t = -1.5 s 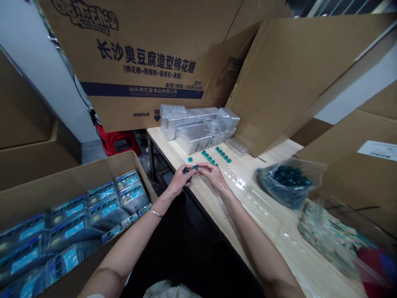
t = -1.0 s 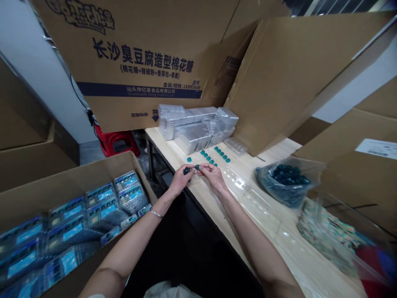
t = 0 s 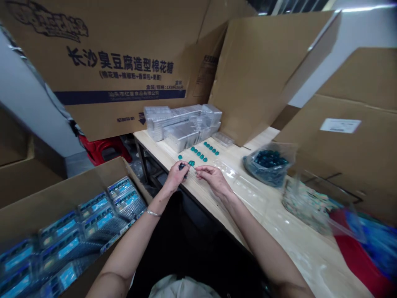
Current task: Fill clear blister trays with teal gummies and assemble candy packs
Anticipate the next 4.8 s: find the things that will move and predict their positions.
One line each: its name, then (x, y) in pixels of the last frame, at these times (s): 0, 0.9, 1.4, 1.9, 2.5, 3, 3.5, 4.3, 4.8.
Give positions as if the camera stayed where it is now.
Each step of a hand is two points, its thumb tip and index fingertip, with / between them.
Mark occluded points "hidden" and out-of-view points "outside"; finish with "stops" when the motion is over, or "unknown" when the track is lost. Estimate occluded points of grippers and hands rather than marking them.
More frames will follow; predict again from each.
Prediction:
handful of teal gummies: (182, 167) (243, 194) (261, 210) (281, 228) (247, 212) (208, 193) (186, 176) (169, 179) (173, 177)
teal gummy: (192, 163) (258, 193) (277, 207) (299, 224) (265, 217) (218, 193) (196, 173) (182, 160) (182, 160)
left hand: (191, 164)/(189, 166) (259, 195)/(249, 192) unknown
right hand: (198, 171)/(197, 168) (270, 230)/(262, 225) unknown

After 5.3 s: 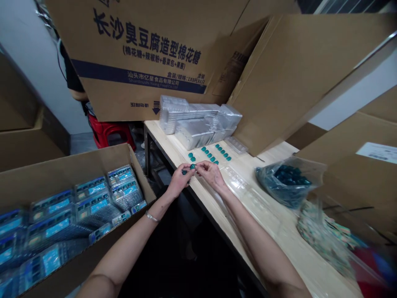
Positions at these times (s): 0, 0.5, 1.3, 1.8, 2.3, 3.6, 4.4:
handful of teal gummies: (185, 172) hidden hidden (182, 176) hidden (189, 184) (190, 178)
left hand: (196, 169)/(193, 167) (194, 168)/(196, 175) (192, 171)/(195, 170) (189, 174)/(190, 172) (189, 175)/(191, 176) (192, 168)/(198, 174) (204, 181)/(201, 177)
right hand: (195, 167)/(195, 167) (197, 170)/(196, 165) (197, 171)/(195, 165) (201, 162)/(199, 160) (198, 163)/(195, 165) (202, 175)/(201, 175) (206, 175)/(206, 172)

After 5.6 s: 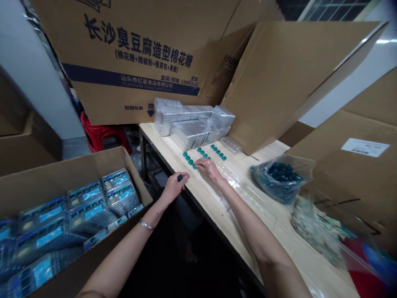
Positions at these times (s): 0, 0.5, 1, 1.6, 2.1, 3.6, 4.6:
handful of teal gummies: (180, 178) (179, 180) (185, 188) (185, 182) (187, 182) (188, 186) (211, 189)
teal gummy: hidden hidden (186, 177) (196, 176) (195, 179) (197, 170) (197, 170)
left hand: (190, 175)/(189, 175) (185, 169)/(189, 173) (186, 169)/(196, 182) (197, 180)/(197, 175) (195, 180)/(196, 177) (187, 169)/(196, 174) (224, 188)/(222, 191)
right hand: (195, 164)/(192, 165) (195, 166)/(192, 165) (187, 181)/(186, 175) (199, 179)/(198, 175) (198, 181)/(198, 178) (194, 189)/(192, 184) (225, 189)/(222, 184)

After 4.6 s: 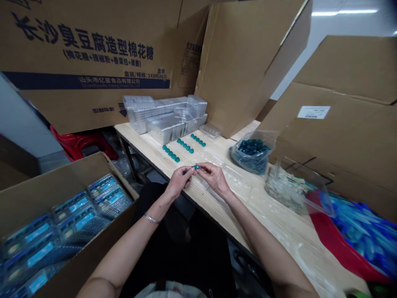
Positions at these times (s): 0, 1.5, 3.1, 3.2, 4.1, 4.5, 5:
handful of teal gummies: (185, 173) (185, 174) hidden (236, 215) (202, 187) (196, 184) (194, 181)
teal gummy: (196, 167) (194, 171) hidden (255, 207) (218, 189) (210, 181) (205, 180)
right hand: (197, 170)/(195, 166) (197, 171)/(195, 178) unknown

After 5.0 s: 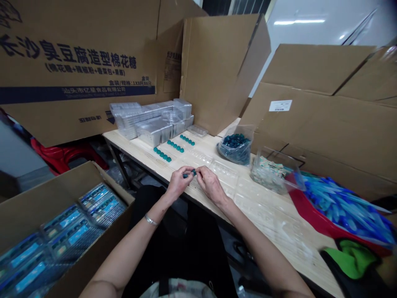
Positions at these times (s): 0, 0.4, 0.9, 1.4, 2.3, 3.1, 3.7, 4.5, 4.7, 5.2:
handful of teal gummies: (185, 175) (180, 175) hidden hidden (175, 168) (177, 168) (173, 173) (169, 179) stops
teal gummy: (195, 172) (190, 174) (189, 161) (182, 163) stops
left hand: (193, 173)/(195, 169) (188, 173)/(190, 171) (180, 172)/(182, 171) (181, 173)/(182, 175) (172, 160)/(174, 159) (185, 166)/(186, 161) (186, 172)/(186, 168) (174, 169)/(178, 168) (173, 170)/(177, 168) (171, 165)/(177, 166)
right hand: (198, 174)/(193, 174) (192, 170)/(190, 170) (187, 162)/(187, 161) (182, 162)/(180, 163) (184, 164)/(183, 163) (187, 164)/(187, 162) (191, 164)/(191, 162) (187, 162)/(183, 163) (187, 165)/(181, 165) (183, 165)/(180, 162)

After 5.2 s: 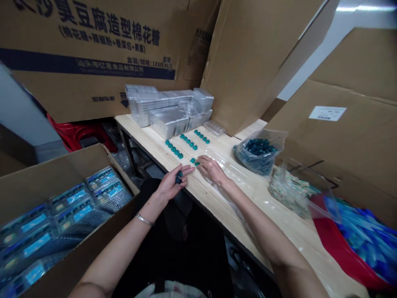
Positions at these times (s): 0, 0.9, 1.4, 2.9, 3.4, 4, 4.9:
handful of teal gummies: (179, 177) (214, 188) (236, 195) (198, 175) (188, 172) (189, 174) (194, 176)
teal gummy: hidden hidden hidden (210, 173) (207, 167) (202, 167) hidden

